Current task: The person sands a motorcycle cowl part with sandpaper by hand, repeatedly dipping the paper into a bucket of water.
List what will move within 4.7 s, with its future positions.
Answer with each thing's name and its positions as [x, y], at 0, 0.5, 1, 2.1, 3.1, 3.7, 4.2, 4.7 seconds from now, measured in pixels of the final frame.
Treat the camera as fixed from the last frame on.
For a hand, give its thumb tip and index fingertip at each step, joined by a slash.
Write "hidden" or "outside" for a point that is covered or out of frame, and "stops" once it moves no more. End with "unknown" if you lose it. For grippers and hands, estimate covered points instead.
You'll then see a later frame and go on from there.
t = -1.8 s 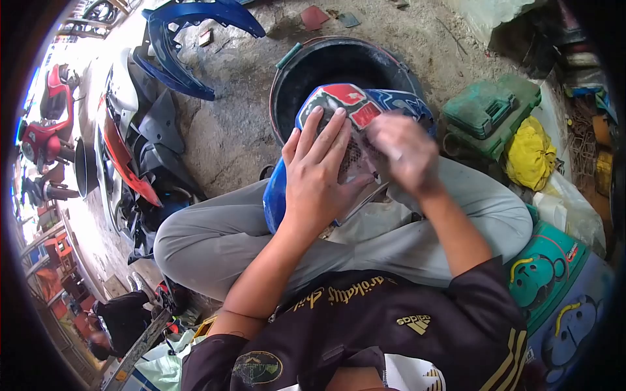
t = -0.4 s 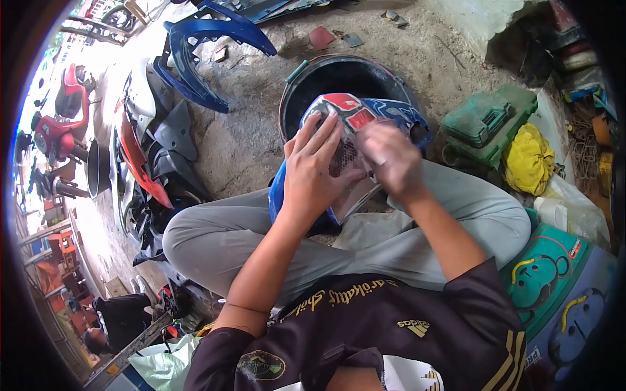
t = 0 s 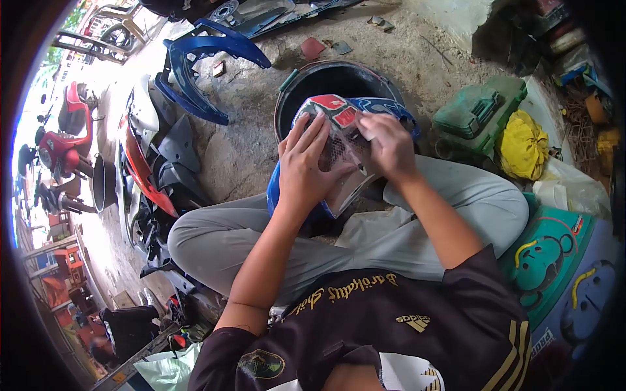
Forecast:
reddish-brown sandpaper sheet: [362, 122] [403, 103] [398, 118] [353, 152] [376, 116] [363, 132] [354, 138] [352, 134]
left hand: [349, 168]/[328, 122] [343, 167]/[321, 123] [342, 172]/[334, 128] [332, 167]/[337, 151] [338, 158]/[338, 133] [343, 165]/[337, 130] [341, 164]/[334, 131] [341, 164]/[330, 133]
right hand: [373, 127]/[364, 120] [407, 98]/[404, 87] [401, 109]/[397, 103] [364, 155]/[355, 134] [384, 116]/[375, 105] [364, 137]/[361, 120] [358, 144]/[354, 133] [353, 140]/[349, 135]

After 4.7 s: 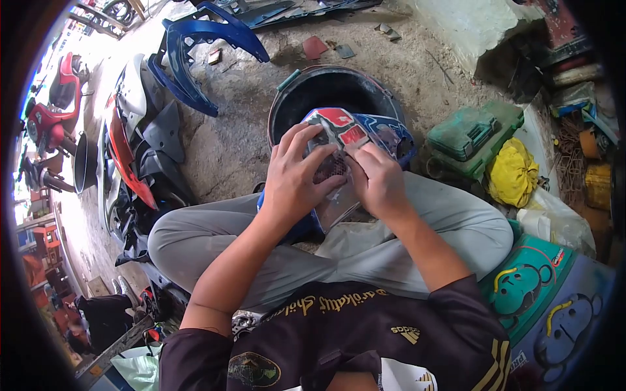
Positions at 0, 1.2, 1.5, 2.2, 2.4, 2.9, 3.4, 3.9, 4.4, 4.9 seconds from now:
reddish-brown sandpaper sheet: [353, 151] [367, 130] [366, 129] [360, 142] [362, 139] [360, 138] [356, 145] [342, 150] [343, 150] [357, 143]
left hand: [339, 181]/[332, 148] [352, 188]/[346, 144] [350, 184]/[343, 142] [344, 178]/[337, 129] [343, 180]/[338, 129] [341, 181]/[338, 128] [336, 182]/[330, 125] [325, 190]/[332, 128] stops
right hand: [354, 157]/[351, 151] [369, 139]/[365, 130] [368, 138]/[364, 132] [361, 151]/[356, 140] [365, 150]/[364, 140] [366, 146]/[363, 136] [365, 153]/[357, 138] [350, 161]/[341, 149] [352, 161]/[344, 150] [363, 153]/[355, 142]

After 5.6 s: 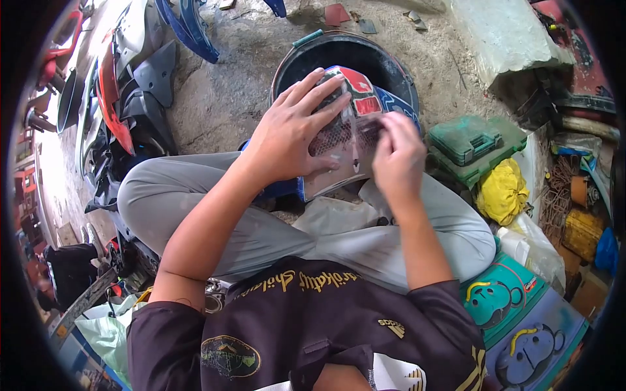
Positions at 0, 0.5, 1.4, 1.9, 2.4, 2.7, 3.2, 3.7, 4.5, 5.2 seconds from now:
blue motorcycle headlight cowl with red decal: [344, 132] [343, 131] [344, 132] [345, 132] [343, 131] [340, 132] [350, 133] [345, 122] stops
reddish-brown sandpaper sheet: [380, 123] [357, 127] [374, 121] [373, 122] [357, 125] [360, 125] [461, 114] [480, 58] [428, 70] [425, 85]
left hand: [327, 159]/[351, 94] [326, 160]/[351, 96] [329, 162]/[351, 97] [332, 163]/[353, 96] [327, 161]/[350, 96] [330, 159]/[347, 93] [345, 142]/[341, 79] [339, 125]/[323, 61] [332, 149]/[322, 67] [354, 120]/[321, 59]
right hand: [387, 130]/[384, 115] [368, 139]/[361, 125] [384, 130]/[379, 119] [385, 134]/[381, 120] [371, 135]/[363, 124] [369, 134]/[364, 124] [466, 121]/[454, 100] [490, 65]/[471, 39] [431, 78]/[417, 68] [421, 94]/[415, 70]

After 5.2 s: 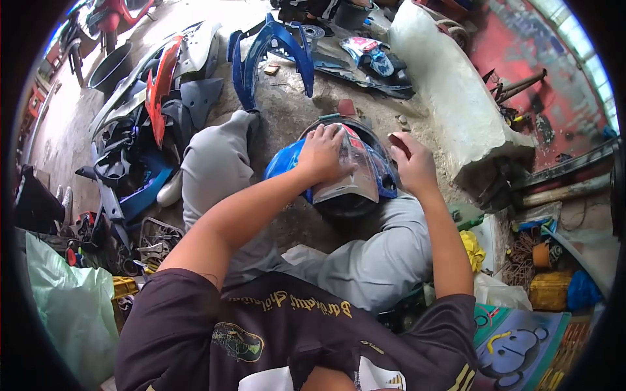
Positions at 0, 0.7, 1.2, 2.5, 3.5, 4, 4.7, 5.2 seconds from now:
blue motorcycle headlight cowl with red decal: [344, 166] [340, 167] [338, 172] [337, 166] [323, 153] [331, 148] stops
reddish-brown sandpaper sheet: [397, 143] [389, 154] [388, 153] [387, 177] [363, 178] [338, 184] [352, 170] [366, 159]
left hand: [353, 167]/[342, 126] [349, 171]/[347, 134] [340, 189]/[333, 146] [351, 134]/[332, 108] [342, 131]/[346, 113] [337, 130]/[340, 113] stops
right hand: [395, 147]/[393, 134] [384, 153]/[385, 145] [383, 153]/[382, 144] [390, 168]/[390, 165] [364, 174]/[363, 168] [347, 178]/[340, 173] [359, 162]/[353, 157] [355, 174]/[349, 171]

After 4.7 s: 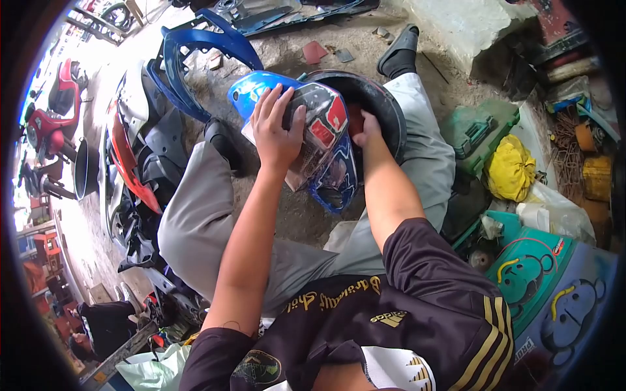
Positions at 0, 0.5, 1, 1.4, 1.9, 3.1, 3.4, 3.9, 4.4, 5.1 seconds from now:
blue motorcycle headlight cowl with red decal: [305, 137] [306, 134] [304, 139] [302, 135] [302, 136] [301, 136] [302, 137] [298, 133] [300, 123] [301, 134]
reddish-brown sandpaper sheet: [355, 119] [363, 105] [375, 84] [334, 77] [377, 94] [359, 77] [317, 86] [372, 93] [364, 81] [351, 62]
left hand: [301, 109]/[290, 88] [297, 110]/[290, 90] [304, 114]/[296, 89] [316, 106]/[304, 79] [304, 112]/[293, 87] [302, 117]/[291, 91] [311, 111]/[298, 86] [315, 122]/[295, 89] [316, 127]/[293, 91] [315, 125]/[290, 93]
right hand: [358, 107]/[348, 104] [360, 119]/[353, 118] [383, 70]/[369, 67] [345, 57]/[333, 53] [382, 83]/[378, 83] [366, 61]/[356, 58] [325, 65]/[319, 61] [378, 78]/[368, 74] [345, 122]/[338, 122] [356, 42]/[343, 39]

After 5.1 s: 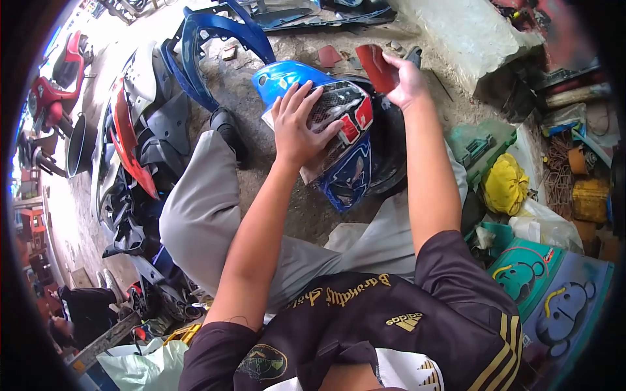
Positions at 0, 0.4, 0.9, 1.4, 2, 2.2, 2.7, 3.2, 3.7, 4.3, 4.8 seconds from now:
blue motorcycle headlight cowl with red decal: [325, 129] [321, 134] [317, 125] [320, 118] [324, 126] [323, 128] [317, 132] [319, 125] [321, 117] [318, 124] [316, 129]
reddish-brown sandpaper sheet: [376, 68] [335, 86] [383, 120] [379, 106] [372, 87] [375, 66] [358, 82] hidden hidden [367, 57] [317, 68]
left hand: [339, 122]/[319, 88] [329, 115]/[321, 88] [329, 115]/[319, 90] [335, 119]/[321, 91] [336, 117]/[322, 95] [339, 120]/[325, 98] [339, 132]/[326, 100] [341, 139]/[330, 103] [341, 136]/[330, 103] [341, 139]/[327, 107] [344, 136]/[320, 95]
right hand: [383, 51]/[371, 46] [340, 68]/[334, 66] [384, 113]/[379, 112] [348, 126]/[340, 128] [376, 72]/[361, 71] [382, 48]/[368, 45] [366, 59]/[358, 56] [356, 124]/[353, 127] [346, 116]/[338, 118] [380, 42]/[367, 38] [327, 48]/[323, 45]

